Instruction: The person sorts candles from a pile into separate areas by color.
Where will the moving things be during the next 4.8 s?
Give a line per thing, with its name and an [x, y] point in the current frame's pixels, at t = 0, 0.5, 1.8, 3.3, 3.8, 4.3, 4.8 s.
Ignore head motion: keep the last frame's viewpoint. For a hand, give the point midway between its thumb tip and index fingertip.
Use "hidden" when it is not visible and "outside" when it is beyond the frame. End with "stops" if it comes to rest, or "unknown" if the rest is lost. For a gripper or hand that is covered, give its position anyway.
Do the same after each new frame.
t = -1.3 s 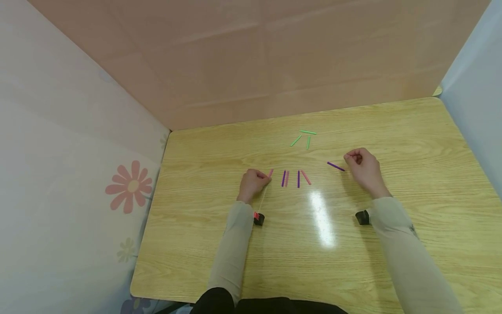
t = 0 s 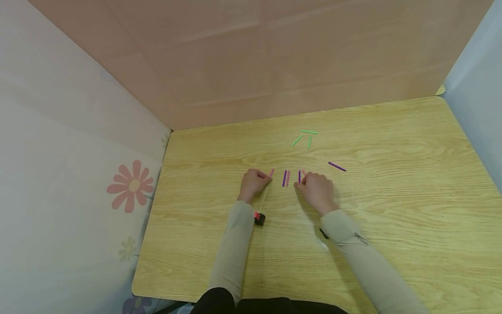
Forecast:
purple candle: [300, 178] [300, 178] [302, 175] [328, 170] [342, 175] [343, 179] [343, 181]
right hand: [304, 187] [308, 192] [311, 186] [339, 182] [351, 187] [354, 192] [353, 193]

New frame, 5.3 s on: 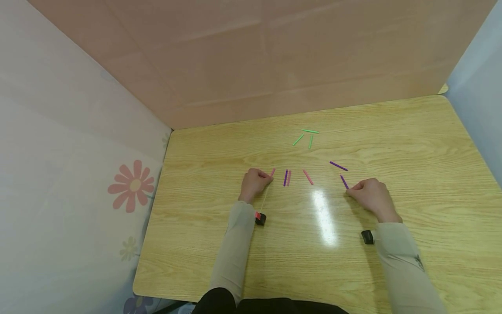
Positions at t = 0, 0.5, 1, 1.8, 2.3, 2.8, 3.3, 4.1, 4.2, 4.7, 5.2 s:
left hand: [275, 180] [275, 180] [275, 180] [274, 180] [274, 176] [285, 180] [289, 182] [288, 184] [288, 185] [287, 190] [285, 191]

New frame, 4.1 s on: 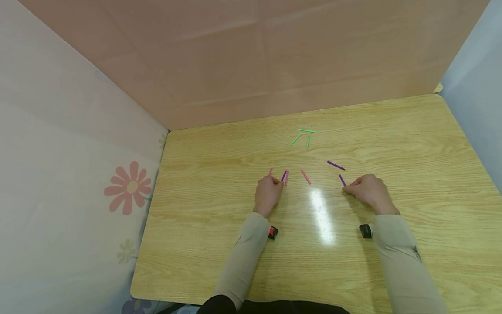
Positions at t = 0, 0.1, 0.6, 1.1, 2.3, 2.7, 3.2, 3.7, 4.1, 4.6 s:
purple candle: [283, 177] [283, 177] [283, 178] [280, 178] [296, 173] [304, 174] [314, 176] [322, 178] stops
left hand: [286, 184] [285, 184] [285, 190] [282, 191] [298, 182] [306, 183] [316, 186] [323, 189] stops

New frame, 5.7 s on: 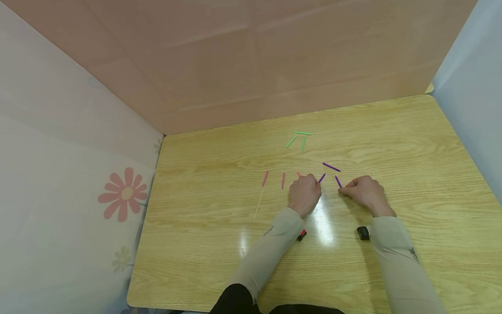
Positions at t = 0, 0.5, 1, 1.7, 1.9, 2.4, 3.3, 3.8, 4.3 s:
left hand: [321, 189] [320, 189] [321, 189] [298, 178] [284, 176] [267, 181] stops

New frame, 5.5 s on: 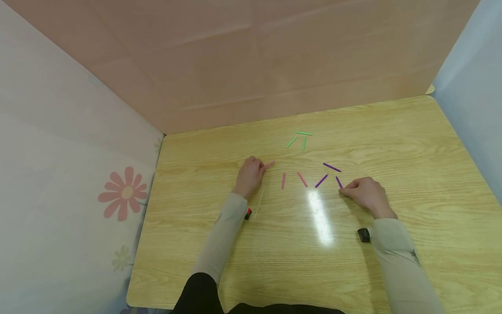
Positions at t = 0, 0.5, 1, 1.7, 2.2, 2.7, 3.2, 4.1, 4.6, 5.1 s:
left hand: [268, 169] [272, 162] [272, 160] [272, 160] [272, 160] [272, 159] [275, 165] [287, 186] stops

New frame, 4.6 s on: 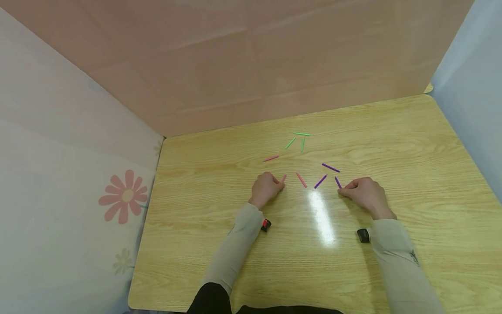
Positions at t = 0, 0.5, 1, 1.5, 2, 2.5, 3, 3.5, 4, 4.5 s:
pink candle: [283, 181] [283, 181] [284, 180] [277, 179] [268, 174] stops
left hand: [286, 188] [285, 187] [285, 188] [279, 187] [270, 181] [268, 179] stops
right hand: [348, 195] [348, 195] [348, 195] [348, 194] [348, 194] [348, 194] [347, 194] [347, 194] [347, 194] [348, 184]

